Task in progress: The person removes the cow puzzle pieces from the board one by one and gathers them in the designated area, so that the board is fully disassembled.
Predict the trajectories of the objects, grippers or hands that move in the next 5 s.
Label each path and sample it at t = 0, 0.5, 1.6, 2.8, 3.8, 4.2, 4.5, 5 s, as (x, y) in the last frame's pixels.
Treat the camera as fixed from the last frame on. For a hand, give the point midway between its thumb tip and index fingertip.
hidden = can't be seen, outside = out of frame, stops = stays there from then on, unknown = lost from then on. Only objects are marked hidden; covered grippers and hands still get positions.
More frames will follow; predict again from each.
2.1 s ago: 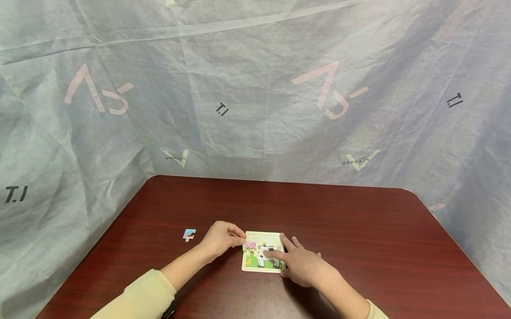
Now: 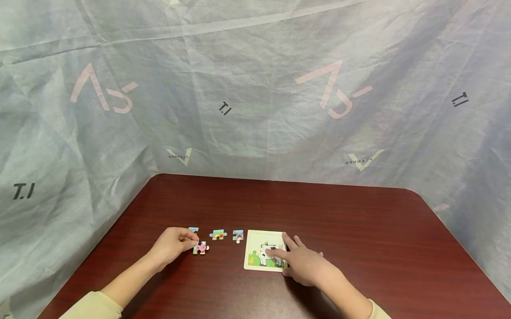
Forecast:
pink cow-face puzzle piece: (201, 248) (191, 247) (187, 247) hidden (187, 247) stops
left hand: (200, 243) (191, 242) (186, 240) (211, 244) (232, 244) (242, 243) (250, 244) (260, 246)

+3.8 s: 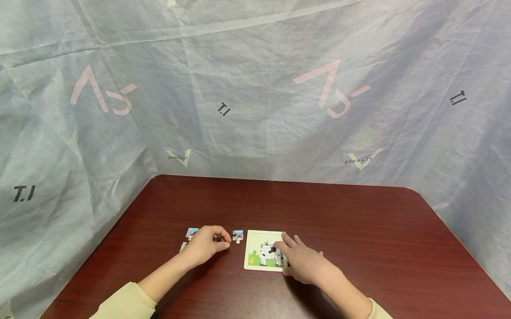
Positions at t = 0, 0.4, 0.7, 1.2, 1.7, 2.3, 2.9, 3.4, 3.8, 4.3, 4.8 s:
left hand: (232, 244) (242, 243) (250, 244) (260, 246) (266, 247) (269, 249) (269, 249) (269, 249) (270, 247) (268, 242) (267, 240)

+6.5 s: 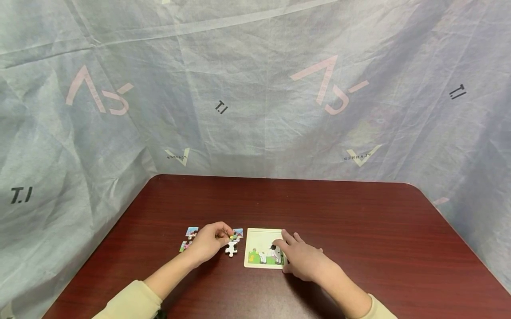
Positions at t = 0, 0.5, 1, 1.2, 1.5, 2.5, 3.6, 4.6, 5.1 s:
white cow-body center puzzle piece: (232, 248) (223, 249) (217, 250) (215, 249) (215, 249) (215, 250) hidden (215, 249) (215, 249)
left hand: (234, 238) (225, 240) (220, 241) (219, 241) (219, 240) (221, 241) (247, 244) (272, 246) (277, 248)

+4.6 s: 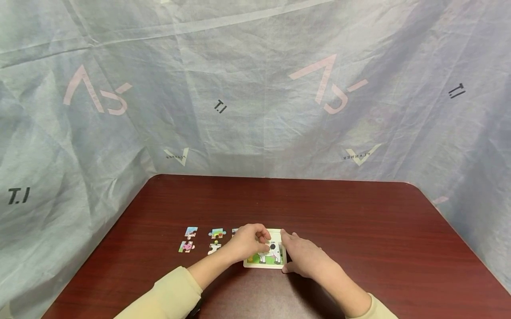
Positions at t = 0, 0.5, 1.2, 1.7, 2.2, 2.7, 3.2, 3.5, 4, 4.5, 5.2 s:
left hand: (272, 245) (277, 247) (277, 249) (277, 248) (277, 249) (275, 246) (276, 256) (276, 256) (276, 255) (277, 251) (273, 241)

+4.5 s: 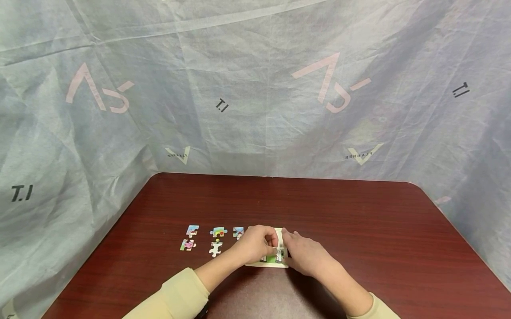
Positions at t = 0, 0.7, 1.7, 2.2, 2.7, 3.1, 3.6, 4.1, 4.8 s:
black-spotted cow-rear puzzle piece: (279, 245) (273, 245) (253, 242) (242, 244) (237, 247) (237, 249) (238, 250) (238, 251) hidden
left hand: (278, 250) (275, 240) (253, 237) (243, 239) (238, 243) (238, 244) (239, 244) (242, 245) (257, 250)
right hand: (286, 247) (286, 246) (287, 246) (287, 246) (287, 246) (287, 246) (287, 247) (282, 256) (282, 258)

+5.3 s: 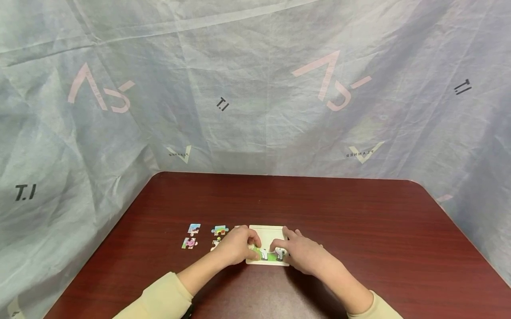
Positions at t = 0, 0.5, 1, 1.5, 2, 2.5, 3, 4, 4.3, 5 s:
green and yellow corner puzzle piece: (257, 253) (257, 253) (258, 252) (258, 253) (257, 253) (255, 253) (246, 250) (213, 253) (205, 255) (189, 259)
left hand: (262, 254) (262, 254) (261, 253) (261, 253) (261, 250) (259, 246) (251, 242) (219, 244) (211, 246) (196, 250)

